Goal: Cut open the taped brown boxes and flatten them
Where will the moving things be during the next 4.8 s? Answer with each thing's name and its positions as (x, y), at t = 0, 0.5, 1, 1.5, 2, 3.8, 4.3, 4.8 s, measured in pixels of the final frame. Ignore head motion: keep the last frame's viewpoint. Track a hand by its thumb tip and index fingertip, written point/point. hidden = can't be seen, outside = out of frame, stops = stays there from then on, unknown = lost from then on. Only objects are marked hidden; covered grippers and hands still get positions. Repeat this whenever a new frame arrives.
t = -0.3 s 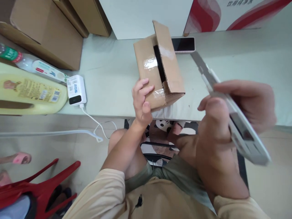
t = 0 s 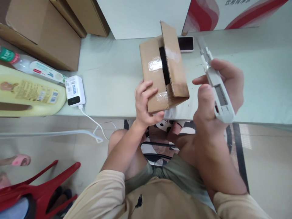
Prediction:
white utility knife: (215, 82) (196, 84) (182, 92) (174, 95) stops
taped brown cardboard box: (163, 72) (145, 57) (149, 62) (148, 63) (157, 65) (150, 77) (157, 101) (161, 102)
left hand: (164, 116)/(158, 91) (118, 83)/(115, 77) (128, 84)/(119, 81) (118, 78)/(125, 83) (136, 86)/(132, 84) unknown
right hand: (200, 85)/(203, 64) (179, 94)/(195, 73) (174, 106)/(181, 85) (167, 97)/(169, 81) (168, 92)/(178, 81) (216, 74)/(203, 87) (190, 81)/(194, 76) (198, 75)/(193, 84)

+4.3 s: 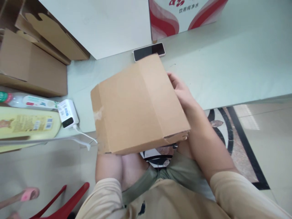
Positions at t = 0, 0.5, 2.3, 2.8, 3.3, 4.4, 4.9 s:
taped brown cardboard box: (139, 106) (144, 106) (208, 29) (223, 10) outside stops
taped brown cardboard box: (34, 66) (34, 66) (34, 66) (34, 66) (34, 66) (19, 82) (67, 78)
right hand: (160, 84)/(164, 78) (163, 78)/(165, 85) (217, 74)/(224, 83) unknown

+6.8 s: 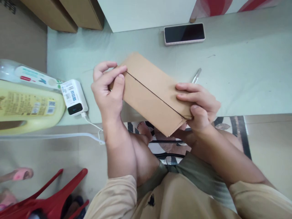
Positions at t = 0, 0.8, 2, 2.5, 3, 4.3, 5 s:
white utility knife: (195, 78) (195, 78) (195, 78) (195, 78) (195, 78) (200, 74) (211, 84)
taped brown cardboard box: (153, 94) (169, 91) (172, 64) (173, 65) (183, 72) (188, 86) (179, 86)
left hand: (123, 76)/(124, 67) (115, 75)/(122, 69) (122, 75)/(130, 77) (141, 81)/(145, 87) (147, 91)/(150, 64) (160, 98)/(165, 82) (167, 99)/(170, 81)
right hand: (192, 106)/(176, 101) (193, 112)/(184, 88) (181, 109)/(200, 75) (192, 99)/(189, 69) (191, 93)/(173, 76) (201, 89)/(190, 82) (201, 81)/(187, 63)

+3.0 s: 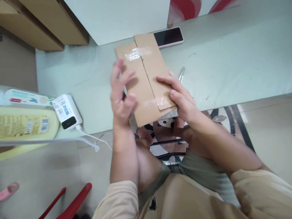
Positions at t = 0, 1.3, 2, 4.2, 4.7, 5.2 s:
white utility knife: (181, 76) (183, 74) (183, 83) (247, 173) (257, 113) (262, 83)
taped brown cardboard box: (146, 79) (156, 84) (156, 85) (164, 84) (165, 84) (164, 82)
left hand: (130, 96)/(132, 72) (146, 101)/(148, 86) (151, 101)/(153, 85) (149, 98)/(155, 87) (149, 98)/(153, 87) (149, 98)/(151, 86)
right hand: (171, 93)/(155, 80) (186, 87)/(176, 81) (169, 83)/(160, 67) (216, 164)/(206, 172) unknown

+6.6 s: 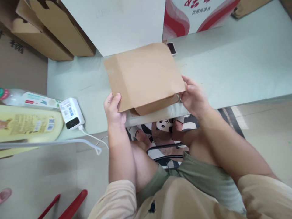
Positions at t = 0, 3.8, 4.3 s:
taped brown cardboard box: (145, 78) outside outside
left hand: (120, 92)/(121, 92) (136, 83)/(144, 83) (119, 93)/(125, 91)
right hand: (183, 84)/(176, 74) (239, 59)/(240, 59) (214, 81)/(221, 77)

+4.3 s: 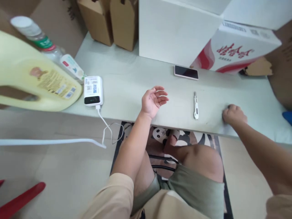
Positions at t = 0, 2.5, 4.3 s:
taped brown cardboard box: (125, 23) (147, 104) (168, 80)
left hand: (156, 89)/(162, 89) (154, 80)/(141, 73) (142, 80)/(141, 76)
right hand: (223, 109)/(230, 109) (199, 110)/(188, 103) (207, 107)/(205, 91)

